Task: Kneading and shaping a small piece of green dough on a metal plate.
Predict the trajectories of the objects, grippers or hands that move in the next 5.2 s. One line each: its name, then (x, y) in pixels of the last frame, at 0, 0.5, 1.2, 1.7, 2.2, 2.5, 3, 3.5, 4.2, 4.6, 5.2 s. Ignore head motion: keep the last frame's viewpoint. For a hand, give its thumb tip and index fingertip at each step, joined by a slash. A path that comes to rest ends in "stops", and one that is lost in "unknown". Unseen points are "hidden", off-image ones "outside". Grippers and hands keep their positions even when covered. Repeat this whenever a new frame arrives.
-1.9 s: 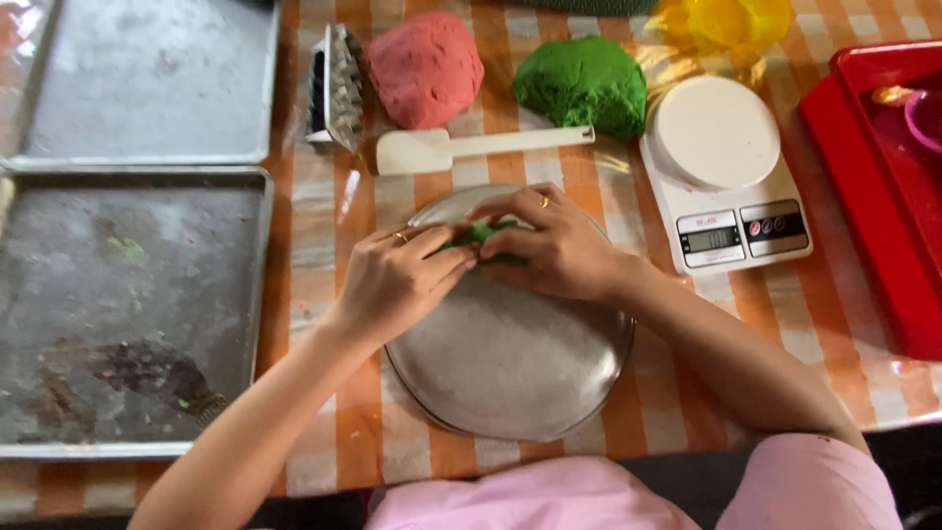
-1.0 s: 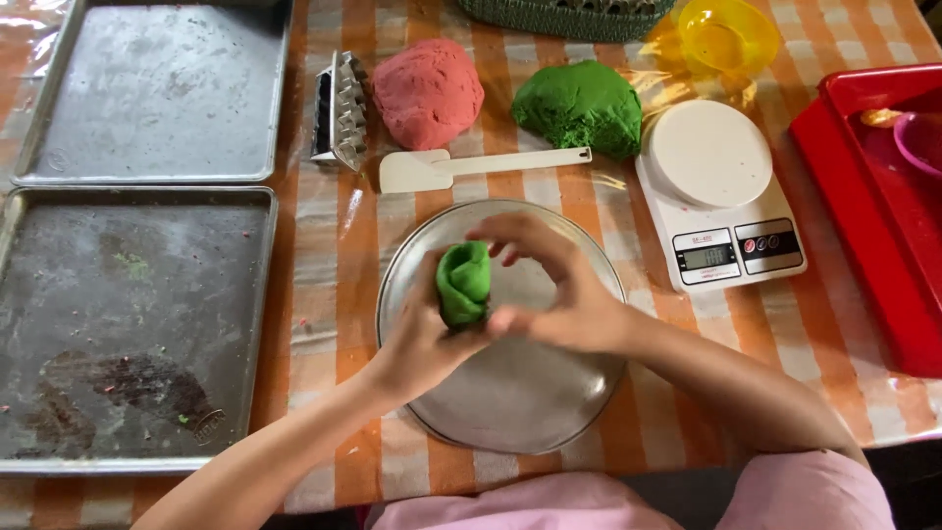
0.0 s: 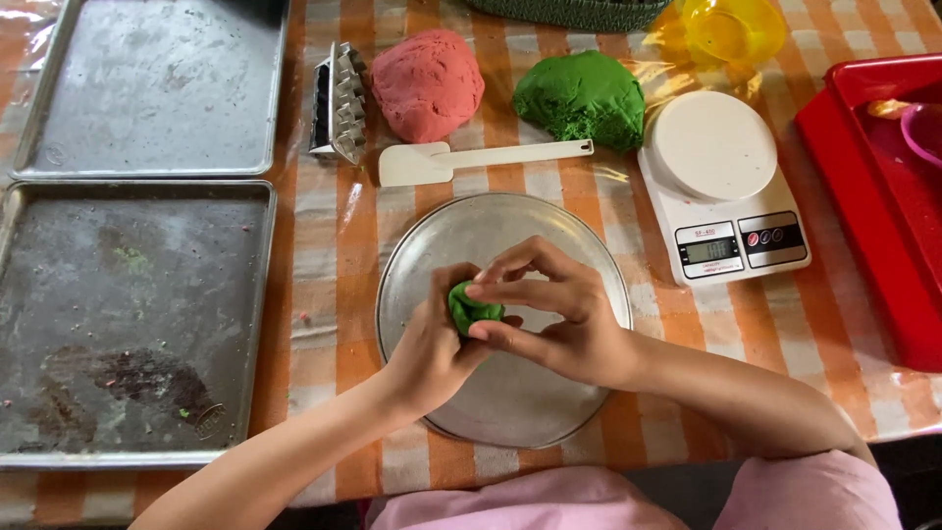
small piece of green dough: (473, 309) (471, 295) (483, 314) (479, 303) (492, 312) (494, 314) (500, 322) (509, 335) (511, 338) (506, 310) (484, 237)
left hand: (511, 325)/(489, 282) (497, 309)/(484, 271) (515, 319)/(498, 281) (507, 319)/(491, 276) (519, 334)/(505, 282) (519, 331)/(495, 292) (523, 338)/(504, 299) (529, 348)/(516, 309) (528, 357)/(519, 315) (524, 335)/(502, 298) (487, 273)/(438, 227)
right hand: (468, 330)/(469, 292) (475, 319)/(478, 291) (472, 331)/(467, 291) (489, 330)/(498, 314) (477, 342)/(479, 274) (472, 344)/(468, 269) (492, 330)/(466, 272) (511, 337)/(473, 289) (507, 354)/(467, 292) (478, 334)/(460, 258) (520, 271)/(515, 187)

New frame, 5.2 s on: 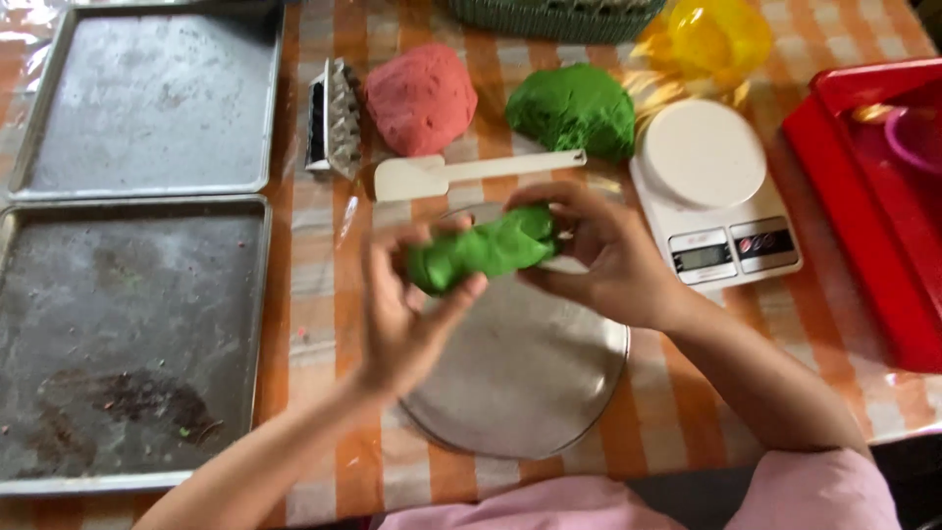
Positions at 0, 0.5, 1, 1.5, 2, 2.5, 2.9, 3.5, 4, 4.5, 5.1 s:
small piece of green dough: (481, 249) (475, 301) (522, 337) (472, 307) (509, 351) (497, 340) (491, 335) (481, 315) (481, 321) (464, 325) (457, 302)
left hand: (485, 284)/(435, 240) (518, 325)/(505, 312) (496, 336)/(551, 328) (463, 314)/(497, 275) (502, 364)/(532, 363) (474, 321)/(531, 309) (464, 320)/(519, 309) (463, 298)/(500, 292) (468, 314)/(496, 303) (414, 300)/(492, 288) (443, 263)/(471, 268)
right hand: (518, 282)/(510, 198) (497, 316)/(469, 239) (524, 332)/(473, 294) (483, 334)/(474, 282) (515, 392)/(473, 347) (527, 334)/(462, 295) (499, 337)/(477, 296) (480, 337)/(483, 282) (478, 340)/(492, 323) (480, 341)/(476, 310) (488, 309)/(473, 246)

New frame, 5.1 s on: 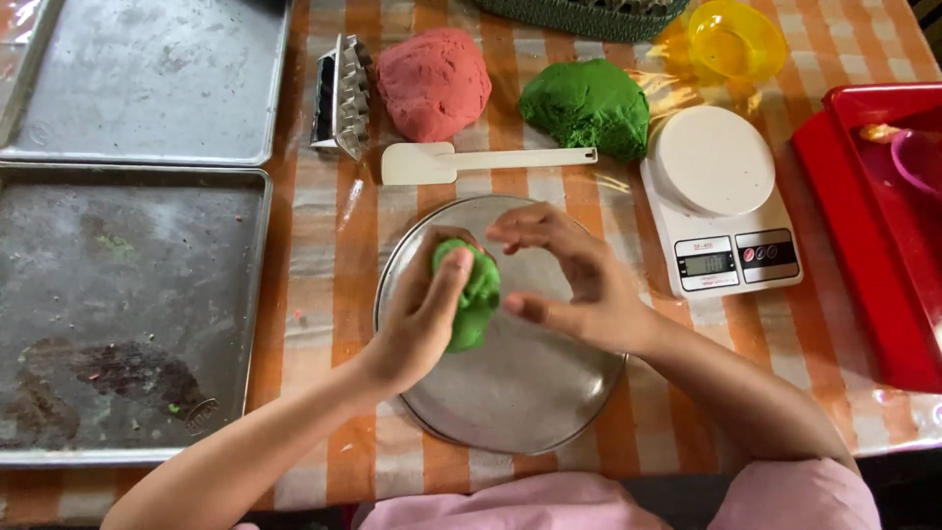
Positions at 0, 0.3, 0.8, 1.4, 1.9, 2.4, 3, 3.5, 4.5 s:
small piece of green dough: (468, 296) (494, 345) (492, 364) (492, 324) (514, 332) (521, 294) (488, 304) (497, 300) (514, 267)
left hand: (459, 255)/(483, 262) (516, 304)/(521, 337) (530, 346)/(524, 356) (529, 346)/(484, 242) (526, 321)/(504, 215) (491, 286)/(529, 250) (412, 315)/(488, 260) (473, 367)/(489, 334) (511, 315)/(500, 310)
right hand: (502, 305)/(490, 240) (490, 348)/(454, 273) (484, 315)/(450, 299) (502, 368)/(469, 287) (528, 303)/(537, 293) (535, 301)/(542, 272) (520, 323)/(522, 325) (516, 327)/(530, 337) (517, 319)/(515, 294)

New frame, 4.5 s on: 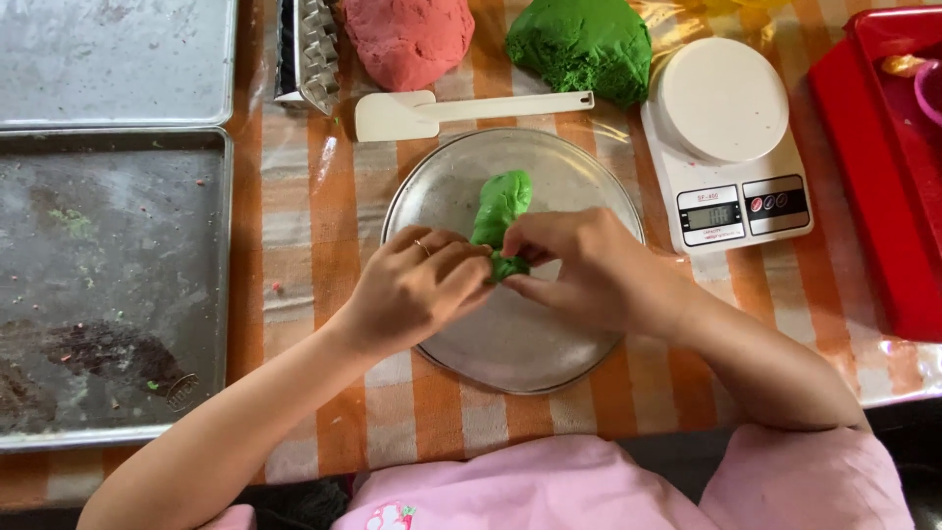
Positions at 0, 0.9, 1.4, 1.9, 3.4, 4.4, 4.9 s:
small piece of green dough: (500, 224) (492, 217) (494, 213) (491, 217) (498, 229) (480, 221) (472, 180)
left hand: (498, 275)/(486, 271) (490, 271)/(487, 245) (482, 241)/(498, 239) (489, 256)/(486, 228) (466, 258)/(498, 232) (491, 248)/(490, 204) (478, 217)/(442, 128)
right hand: (505, 280)/(502, 253) (505, 262)/(524, 258) (515, 252)/(500, 240) (501, 269)/(504, 231) (516, 263)/(508, 227) (496, 242)/(496, 199) (472, 217)/(474, 159)

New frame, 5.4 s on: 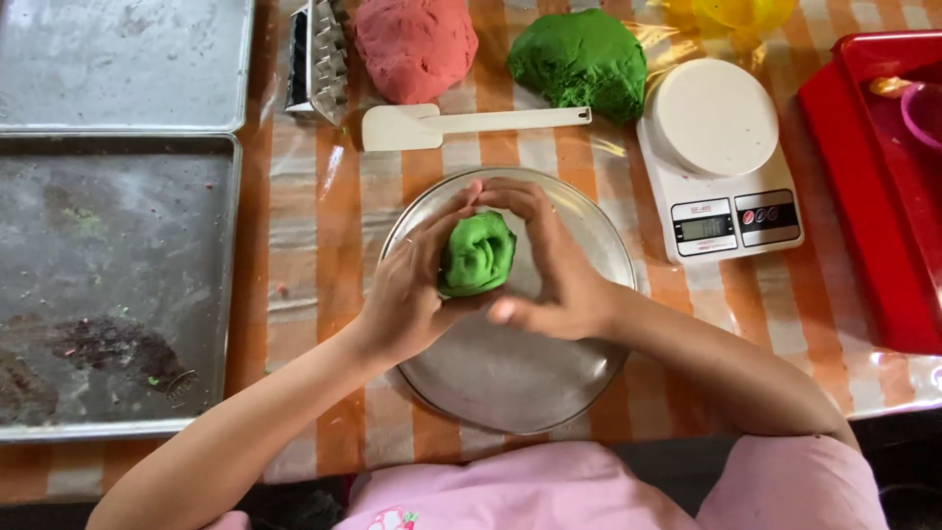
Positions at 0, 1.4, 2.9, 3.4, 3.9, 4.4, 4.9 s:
small piece of green dough: (477, 253) (475, 300) (497, 302) (493, 260) (484, 263) (484, 261) (495, 283)
left hand: (506, 290)/(472, 207) (510, 329)/(486, 269) (524, 340)/(506, 243) (493, 297)/(488, 212) (498, 280)/(468, 240) (450, 272)/(459, 247) (510, 288)/(489, 246)
right hand: (488, 318)/(481, 198) (498, 330)/(503, 315) (478, 357)/(452, 317) (513, 290)/(487, 200) (494, 285)/(490, 227) (500, 307)/(482, 299) (485, 324)/(447, 233)

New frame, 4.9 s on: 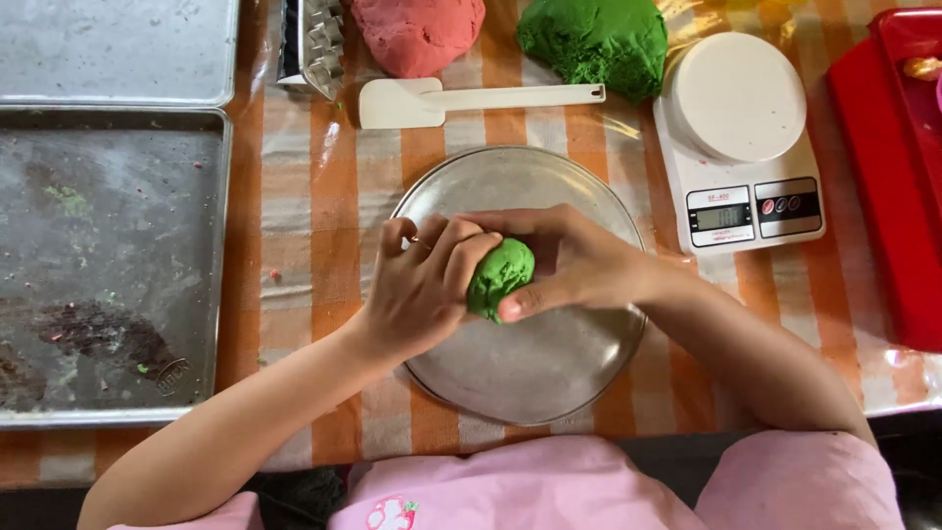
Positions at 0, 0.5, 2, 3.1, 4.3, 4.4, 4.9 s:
small piece of green dough: (499, 277) (498, 272) (474, 263) (495, 259) (467, 256) (465, 260) (469, 264)
left hand: (514, 281)/(493, 237) (515, 278)/(501, 224) (482, 302)/(467, 221) (493, 270)/(493, 217) (484, 299)/(450, 225) (485, 303)/(451, 229) (484, 295)/(453, 246)
right hand: (487, 322)/(449, 224) (487, 274)/(458, 202) (499, 274)/(474, 244) (501, 253)/(491, 231) (483, 298)/(482, 271) (483, 298)/(479, 279) (482, 310)/(485, 264)

